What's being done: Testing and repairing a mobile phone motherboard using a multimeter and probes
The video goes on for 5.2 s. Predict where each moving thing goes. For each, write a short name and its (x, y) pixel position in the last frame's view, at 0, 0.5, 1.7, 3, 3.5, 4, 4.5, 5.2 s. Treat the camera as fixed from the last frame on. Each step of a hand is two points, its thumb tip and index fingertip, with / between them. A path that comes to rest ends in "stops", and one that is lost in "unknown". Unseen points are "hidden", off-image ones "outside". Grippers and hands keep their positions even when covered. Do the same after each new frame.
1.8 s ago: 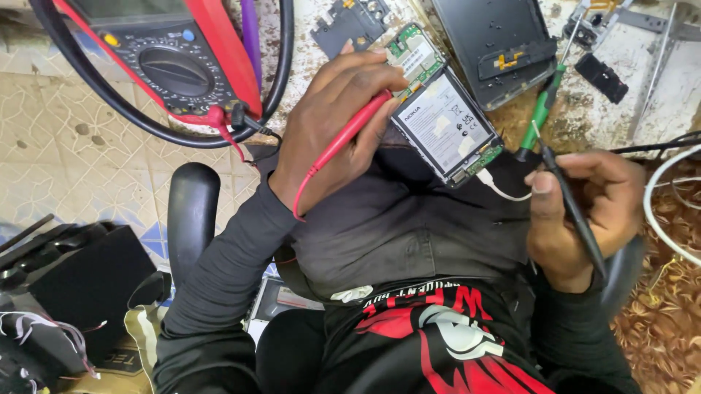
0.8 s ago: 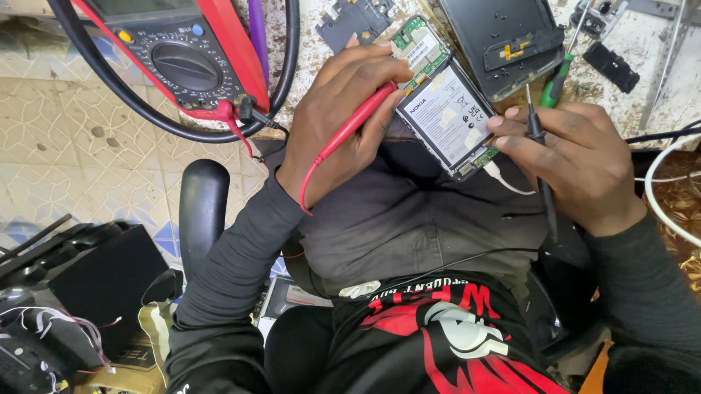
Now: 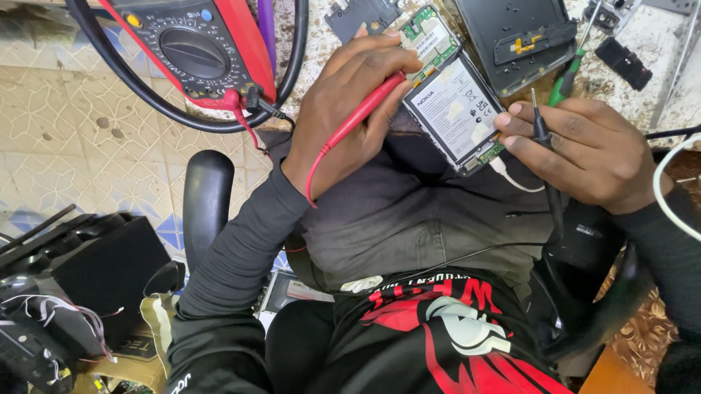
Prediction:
black multimeter probe: (548, 166) (548, 167) (490, 133) (493, 125) (494, 126) (493, 123) (496, 125) (492, 121)
right hand: (521, 148)/(507, 137) (527, 152)/(508, 139) (463, 95)/(460, 82) (463, 95)/(461, 80) (464, 94)/(462, 80) (465, 93)/(464, 79) (463, 93)/(463, 78) (465, 97)/(459, 81)

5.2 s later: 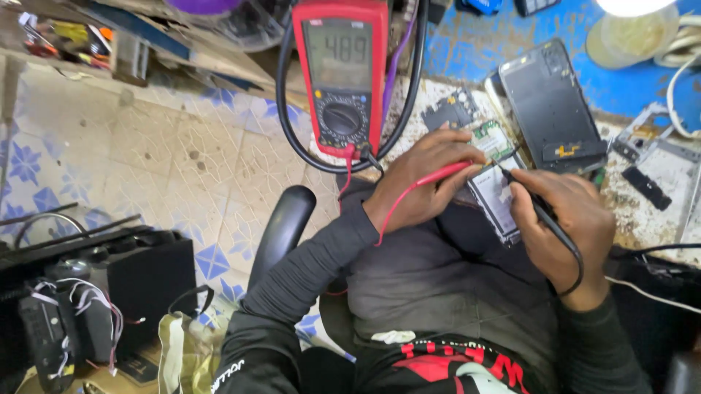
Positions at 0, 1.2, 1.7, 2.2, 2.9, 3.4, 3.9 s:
red multimeter probe: (445, 172) (445, 172) (446, 173) (439, 186) (509, 227) (496, 213) (496, 212)
black multimeter probe: (537, 205) (539, 205) (589, 267) (617, 334) (576, 276) (571, 261) (565, 264)
left hand: (476, 172)/(483, 160) (476, 171)/(485, 159) (480, 169)/(486, 161) (464, 167)/(483, 145) (515, 227)/(537, 235) (512, 233)/(523, 219) (511, 238)/(520, 219)
right hand: (518, 185)/(514, 173) (517, 188)/(516, 173) (568, 242)/(576, 223) (604, 287)/(596, 270) (537, 246)/(556, 235) (516, 247)/(549, 219) (512, 250)/(543, 219)

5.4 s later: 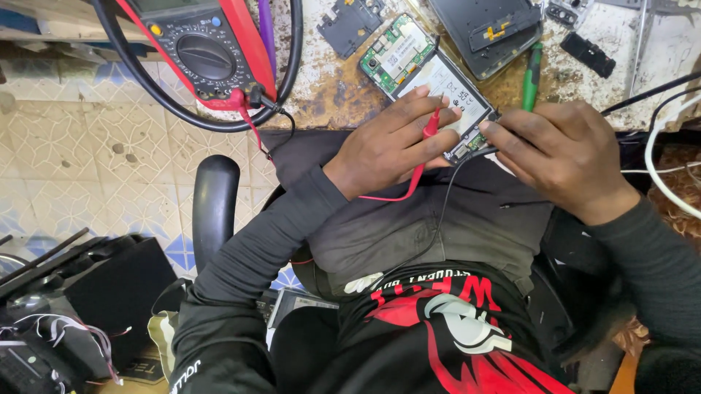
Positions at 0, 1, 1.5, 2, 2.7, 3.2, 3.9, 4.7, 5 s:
red multimeter probe: (429, 132) (354, 93) stops
black multimeter probe: (515, 142) (488, 116) (476, 100) stops
left hand: (451, 164)/(456, 134) (388, 84)/(395, 63) (383, 79)/(389, 65) stops
right hand: (488, 139)/(486, 125) (462, 109)/(483, 75) (446, 89)/(449, 73) stops

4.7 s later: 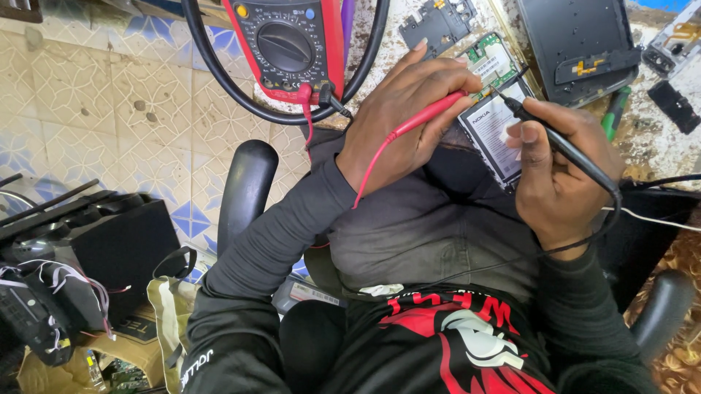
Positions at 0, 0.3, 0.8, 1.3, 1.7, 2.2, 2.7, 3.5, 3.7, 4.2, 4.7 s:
black multimeter probe: (558, 140) (556, 140) (556, 139) (556, 140) (556, 140) (556, 138) (555, 138) (582, 144) (591, 107) (590, 79) (588, 78)
right hand: (531, 123)/(532, 102) (531, 121)/(532, 102) (530, 123)/(531, 102) (529, 123)/(532, 102) (530, 122)/(532, 100) (529, 120)/(530, 101) (528, 121)/(529, 102) (557, 127)/(566, 93) (564, 83)/(585, 47) (547, 74)/(532, 76) (543, 76)/(530, 75)

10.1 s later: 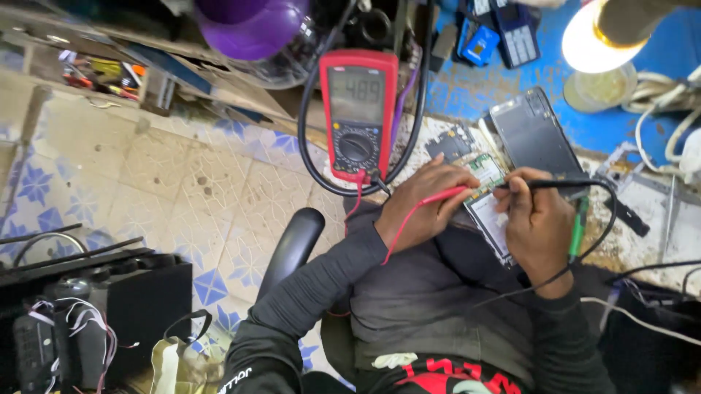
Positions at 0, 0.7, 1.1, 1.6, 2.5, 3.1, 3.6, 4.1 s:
right hand: (520, 178)/(511, 183) (522, 175)/(515, 174) (522, 169)/(515, 172) (521, 169)/(516, 170) (522, 170)/(517, 169) (526, 176)/(518, 182) (523, 179)/(510, 183) (533, 176)/(523, 179)

